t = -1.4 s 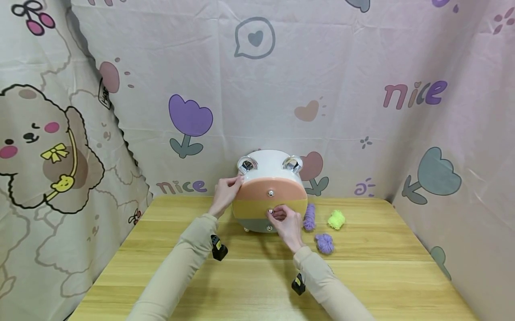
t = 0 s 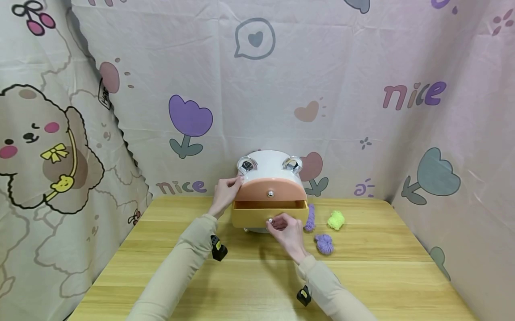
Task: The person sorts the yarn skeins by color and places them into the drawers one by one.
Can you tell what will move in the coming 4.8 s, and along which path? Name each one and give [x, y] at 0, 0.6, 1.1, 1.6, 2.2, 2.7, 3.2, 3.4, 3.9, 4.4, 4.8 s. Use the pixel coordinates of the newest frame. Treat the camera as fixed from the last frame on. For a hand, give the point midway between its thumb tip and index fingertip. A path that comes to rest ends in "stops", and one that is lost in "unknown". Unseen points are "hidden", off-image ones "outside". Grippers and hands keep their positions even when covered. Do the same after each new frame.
yellow drawer: [266, 216] [268, 220] [270, 224] stops
right hand: [264, 226] [265, 234] [265, 241] [264, 244] [265, 245] [269, 244] [317, 233] [329, 228] [325, 235] [322, 242] [321, 245]

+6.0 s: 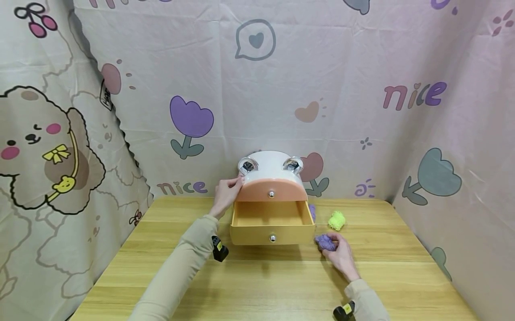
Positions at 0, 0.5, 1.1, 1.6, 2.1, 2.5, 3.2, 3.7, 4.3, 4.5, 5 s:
round purple yarn ball: [326, 243] [327, 235] [323, 214] [304, 207] [281, 206] [270, 207] [248, 222] stops
right hand: [322, 247] [323, 239] [320, 215] [301, 209] [277, 209] [265, 209] [267, 208] [300, 195] [320, 205] [320, 209] [318, 216]

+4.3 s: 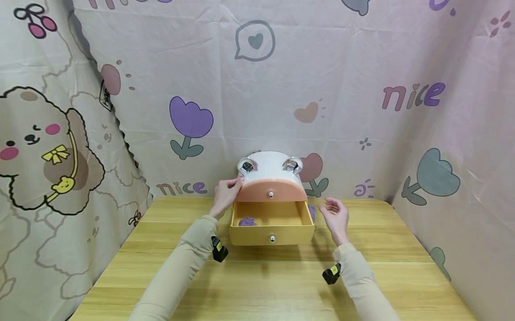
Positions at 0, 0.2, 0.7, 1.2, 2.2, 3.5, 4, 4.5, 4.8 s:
long purple yarn skein: [312, 212] [312, 212] [312, 212] [312, 212] [311, 211] [316, 209] [321, 196] [325, 180] [324, 175]
right hand: [319, 205] [320, 209] [317, 216] [313, 223] [311, 226] [317, 217] [321, 204] [328, 193] [331, 192]

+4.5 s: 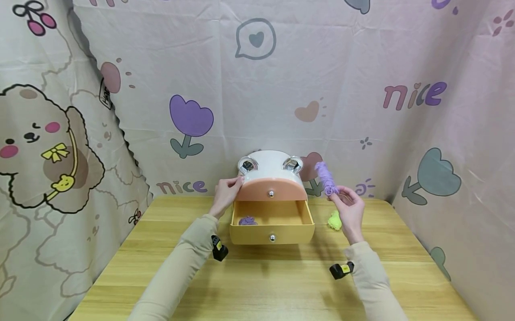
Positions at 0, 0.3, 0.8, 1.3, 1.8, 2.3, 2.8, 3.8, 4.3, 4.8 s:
long purple yarn skein: [326, 179] [324, 175] [297, 200] [289, 208] [276, 219] stops
right hand: [329, 192] [331, 192] [312, 208] [303, 211] [304, 208] [307, 205] [307, 215] [271, 245] [267, 245] [267, 244]

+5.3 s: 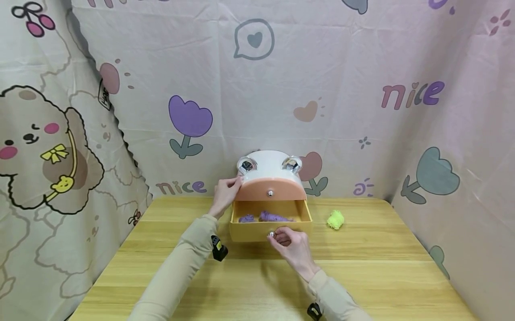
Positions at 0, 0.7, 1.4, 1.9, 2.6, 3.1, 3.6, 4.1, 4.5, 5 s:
yellow drawer: [270, 225] [265, 216] [265, 212] stops
right hand: [266, 240] [264, 227] [264, 219] [264, 215] [264, 215] [267, 222] [266, 232] stops

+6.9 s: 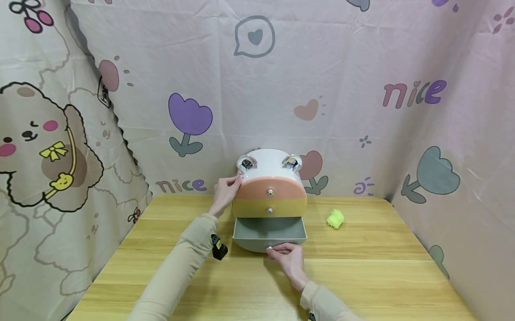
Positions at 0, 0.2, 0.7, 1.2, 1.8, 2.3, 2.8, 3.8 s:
right hand: [264, 253] [264, 253] [264, 254] [278, 262] [329, 234] [339, 221] [334, 219] [331, 221]

